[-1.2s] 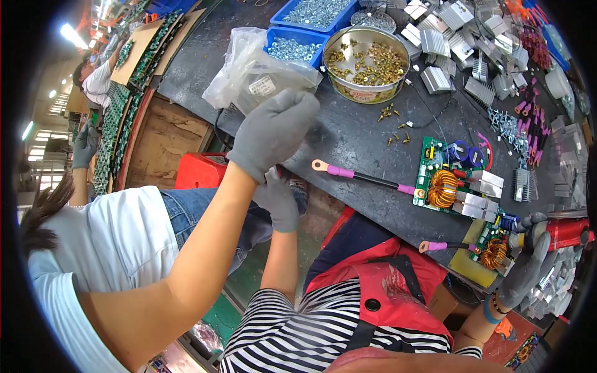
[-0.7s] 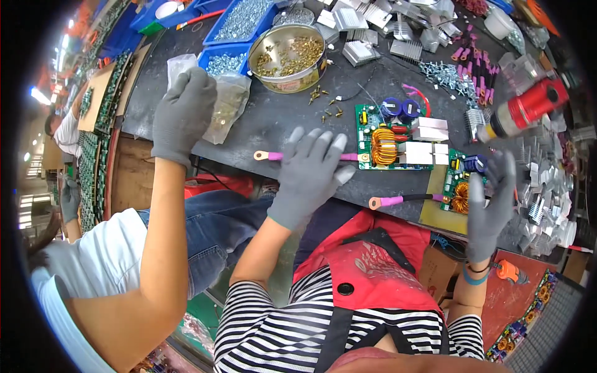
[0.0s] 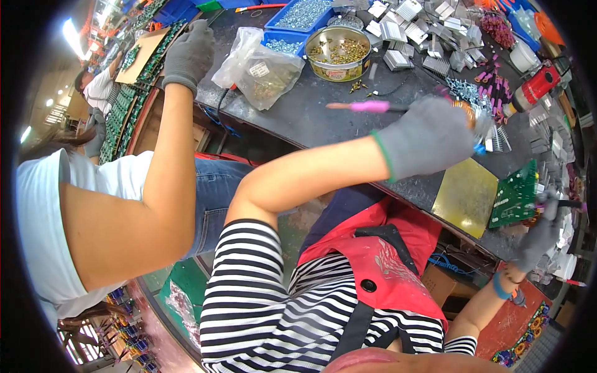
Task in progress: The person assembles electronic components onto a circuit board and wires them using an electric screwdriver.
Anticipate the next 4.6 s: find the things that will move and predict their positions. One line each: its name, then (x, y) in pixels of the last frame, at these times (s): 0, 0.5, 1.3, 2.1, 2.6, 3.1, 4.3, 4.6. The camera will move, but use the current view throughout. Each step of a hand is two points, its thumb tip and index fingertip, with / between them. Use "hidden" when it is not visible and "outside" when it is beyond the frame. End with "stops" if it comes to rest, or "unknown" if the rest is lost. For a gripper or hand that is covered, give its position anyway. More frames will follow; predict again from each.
red electric screwdriver: (534, 90) (534, 90) (534, 90) (534, 90) (534, 90) (534, 90) (531, 124) (531, 127)
green circuit board with coil and cable: (462, 121) (406, 146) (423, 150) (420, 145) (409, 135) stops
green circuit board with coil and cable: (515, 196) (502, 215) (479, 190) (474, 184) (482, 185) stops
left hand: (454, 141)/(449, 134) (390, 102)/(373, 110) (389, 166)/(435, 115) (386, 166)/(431, 121) (287, 22)/(286, 15) (296, 16)/(294, 16) (285, 6)/(288, 5) (303, 14)/(305, 13)
right hand: (555, 197)/(551, 189) (487, 160)/(485, 180) (477, 225)/(477, 161) (466, 224)/(470, 160) (530, 179)/(548, 147) (561, 139)/(555, 118) (542, 122)/(527, 90) (536, 105)/(528, 86)

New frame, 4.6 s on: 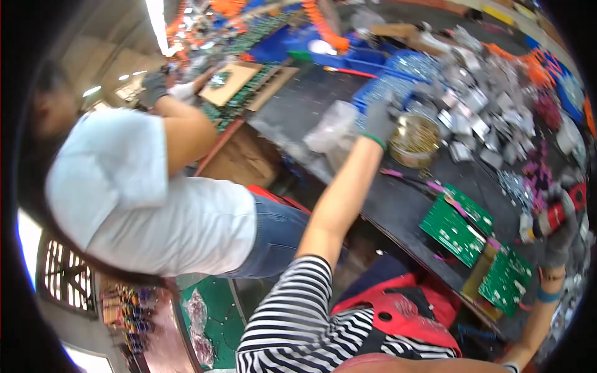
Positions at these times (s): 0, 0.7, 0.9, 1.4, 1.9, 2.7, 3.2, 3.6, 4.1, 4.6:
red electric screwdriver: (554, 214) (534, 262) (530, 268) (531, 265) (535, 256) (511, 213) (506, 216) (532, 222) (516, 239) (523, 249)
left hand: (375, 93)/(377, 93) (422, 250)/(420, 259) (435, 266)/(433, 279) (458, 279)/(455, 290) (446, 277)/(453, 279) (420, 241)/(420, 248) (421, 240)/(421, 248) (429, 265)/(430, 260) (450, 262)/(453, 275) (453, 253)/(457, 275)
right hand: (561, 193)/(557, 174) (549, 261)/(543, 224) (543, 255)/(545, 224) (545, 247)/(550, 218) (543, 251)/(544, 228) (532, 187)/(521, 172) (543, 192)/(525, 175) (539, 201)/(537, 185) (538, 215)/(532, 195) (544, 237)/(541, 204)

